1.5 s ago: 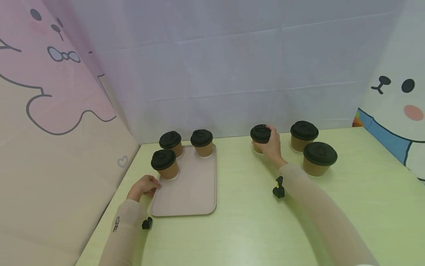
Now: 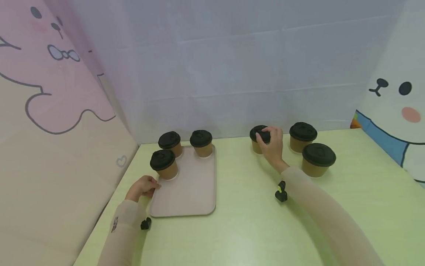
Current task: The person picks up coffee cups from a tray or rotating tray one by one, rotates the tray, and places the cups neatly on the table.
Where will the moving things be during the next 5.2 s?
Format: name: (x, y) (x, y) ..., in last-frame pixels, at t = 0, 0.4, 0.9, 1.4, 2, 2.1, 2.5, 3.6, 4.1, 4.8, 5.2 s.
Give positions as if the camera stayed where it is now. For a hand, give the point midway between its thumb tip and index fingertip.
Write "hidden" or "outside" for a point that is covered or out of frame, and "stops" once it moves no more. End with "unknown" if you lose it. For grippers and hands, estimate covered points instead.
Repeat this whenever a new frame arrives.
right hand: (259, 133) (256, 133) (243, 137) (224, 145) (193, 156) (191, 156) (180, 155) (171, 156) (171, 155) (170, 158) (169, 159)

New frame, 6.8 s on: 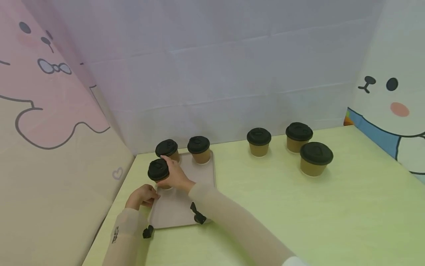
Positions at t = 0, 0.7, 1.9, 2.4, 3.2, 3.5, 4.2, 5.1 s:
brown paper coffee cup with black lid: (161, 174) (162, 173) hidden (161, 174) (165, 175) (168, 174) (172, 173) (178, 171)

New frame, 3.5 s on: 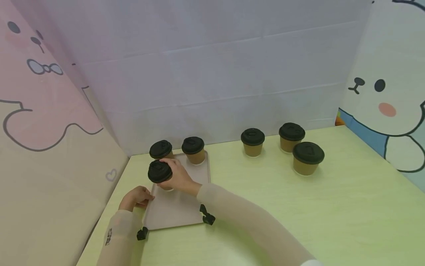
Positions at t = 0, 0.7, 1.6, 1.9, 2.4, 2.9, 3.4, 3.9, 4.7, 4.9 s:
brown paper coffee cup with black lid: (162, 175) (166, 174) (172, 172) (174, 171) (180, 170) (184, 168) (187, 168) (189, 166) (194, 165) (195, 166)
right hand: (158, 172) (163, 170) (169, 168) (171, 168) (177, 167) (180, 166) (183, 165) (186, 163) (191, 162) (192, 163)

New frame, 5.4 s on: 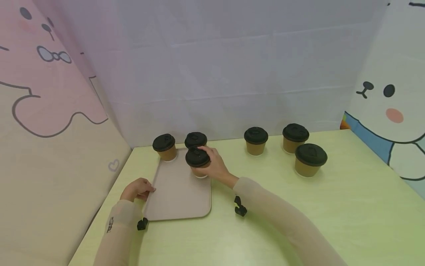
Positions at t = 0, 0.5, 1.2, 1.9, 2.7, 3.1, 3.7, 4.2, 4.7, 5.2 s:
brown paper coffee cup with black lid: (199, 162) (202, 162) (212, 158) (223, 157) (237, 157) (240, 158) (245, 159) (250, 160) (257, 162) (261, 163)
right hand: (195, 159) (199, 158) (209, 155) (221, 154) (234, 154) (238, 155) (244, 156) (249, 157) (255, 158) (260, 159)

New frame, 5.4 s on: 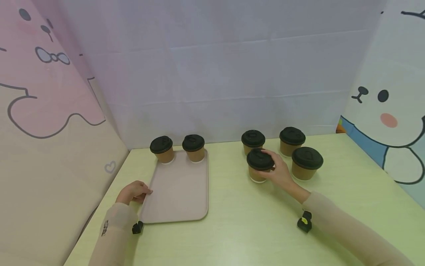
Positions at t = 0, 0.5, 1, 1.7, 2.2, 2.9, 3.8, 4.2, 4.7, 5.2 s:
right hand: (258, 161) (258, 161) (259, 161) (259, 162) (262, 158) (259, 147) (222, 138) (218, 141) (215, 145) (208, 147)

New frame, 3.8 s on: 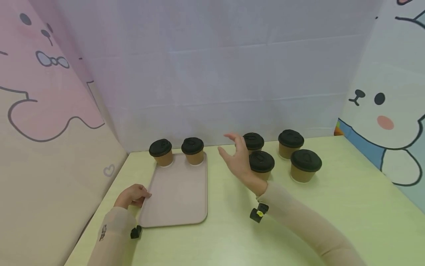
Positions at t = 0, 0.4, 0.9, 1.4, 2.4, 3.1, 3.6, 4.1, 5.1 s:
right hand: (221, 141) (217, 143) (215, 147) (207, 149) (200, 153) (197, 155) (196, 155) (195, 154) (196, 148)

